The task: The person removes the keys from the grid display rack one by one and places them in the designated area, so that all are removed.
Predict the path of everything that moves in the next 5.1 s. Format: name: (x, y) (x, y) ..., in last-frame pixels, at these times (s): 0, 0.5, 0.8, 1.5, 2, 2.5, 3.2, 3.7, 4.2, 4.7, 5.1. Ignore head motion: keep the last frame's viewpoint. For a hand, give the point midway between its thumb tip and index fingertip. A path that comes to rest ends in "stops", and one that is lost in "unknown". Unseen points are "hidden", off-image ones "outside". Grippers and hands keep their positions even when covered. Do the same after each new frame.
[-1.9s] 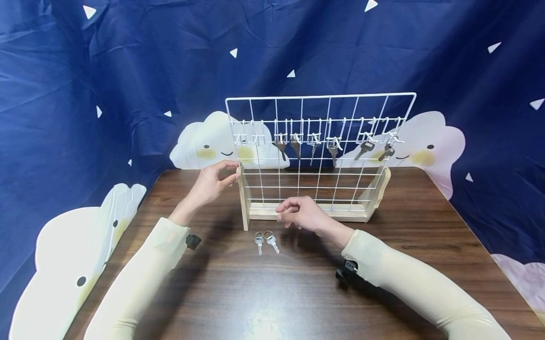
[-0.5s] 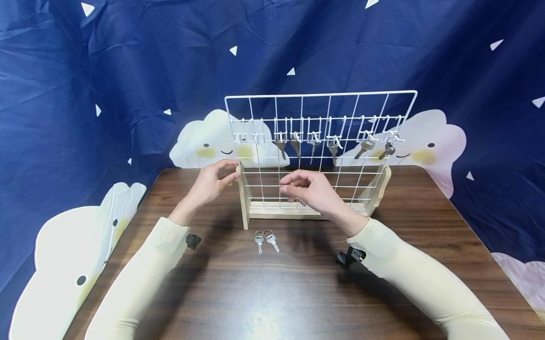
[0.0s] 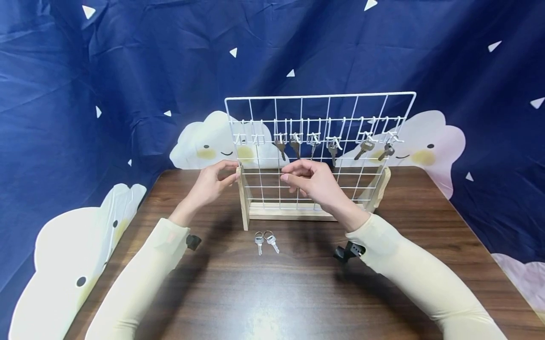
silver key with ring: (281, 147) (281, 147) (281, 147) (279, 148) (277, 150) (275, 152) (278, 159) (276, 161) (273, 178) (274, 191) (276, 199)
right hand: (289, 175) (290, 161) (292, 156) (286, 152) (283, 151) (283, 153) (286, 158) (285, 159) (282, 176) (283, 188) (284, 196)

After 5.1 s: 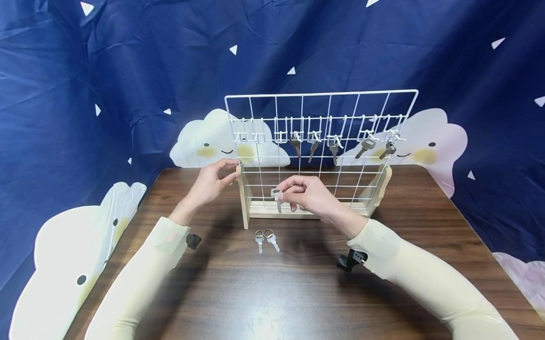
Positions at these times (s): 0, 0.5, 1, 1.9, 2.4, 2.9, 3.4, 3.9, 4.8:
silver key with ring: (277, 197) (280, 207) (281, 217) (283, 231) (284, 234) (284, 237) (286, 239) stops
right hand: (285, 195) (288, 203) (288, 213) (291, 228) (292, 232) (293, 236) (296, 236) (297, 231) (299, 216)

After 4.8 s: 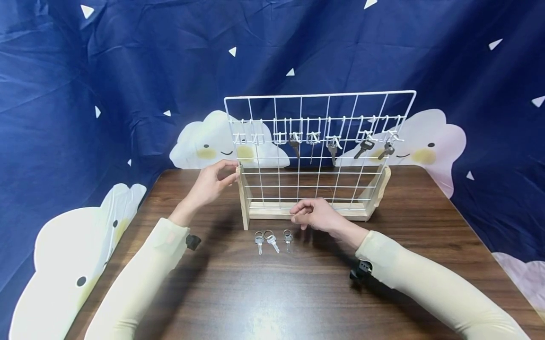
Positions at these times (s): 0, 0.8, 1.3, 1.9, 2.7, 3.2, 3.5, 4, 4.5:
right hand: (298, 217) (301, 200) (302, 185) (301, 169) (304, 152) (303, 150) (300, 150) stops

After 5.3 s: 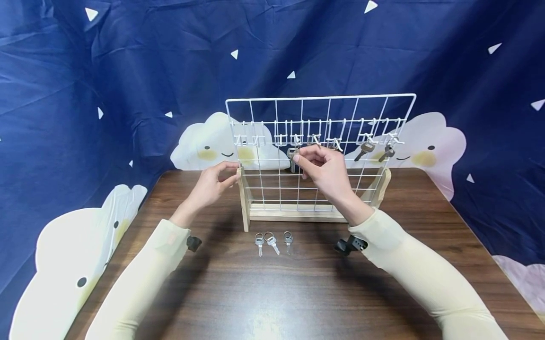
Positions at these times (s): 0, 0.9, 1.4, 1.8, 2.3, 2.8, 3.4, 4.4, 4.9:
silver key with ring: (292, 158) (292, 166) (294, 178) (297, 185) (300, 193) (300, 204) (300, 216) (298, 232) (298, 239)
right hand: (301, 158) (302, 163) (302, 173) (305, 181) (308, 190) (308, 201) (309, 212) (306, 229) (307, 236)

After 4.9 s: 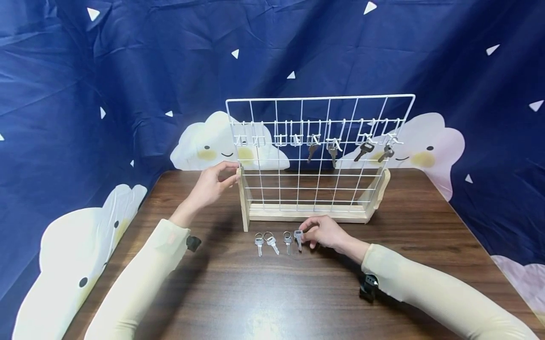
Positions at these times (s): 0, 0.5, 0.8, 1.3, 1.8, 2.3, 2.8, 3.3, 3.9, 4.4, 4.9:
right hand: (307, 235) (307, 239) (309, 239) (312, 236) (314, 226) (316, 215) (318, 207) (320, 195) (322, 179) (322, 165) (319, 158)

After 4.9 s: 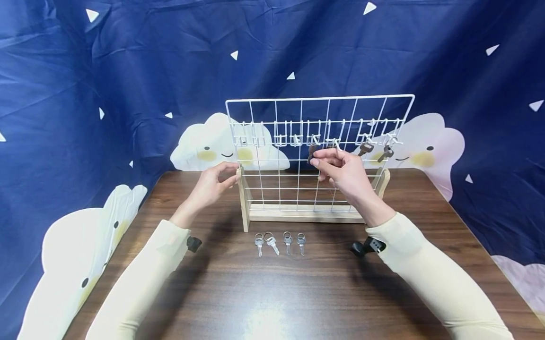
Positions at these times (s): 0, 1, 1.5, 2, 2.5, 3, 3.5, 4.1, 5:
silver key with ring: (313, 151) (308, 153) (307, 152) (306, 154) (311, 159) (314, 162) (315, 164) (313, 176) (311, 195)
right hand: (319, 159) (317, 155) (316, 152) (315, 153) (321, 158) (324, 161) (324, 162) (323, 175) (319, 192)

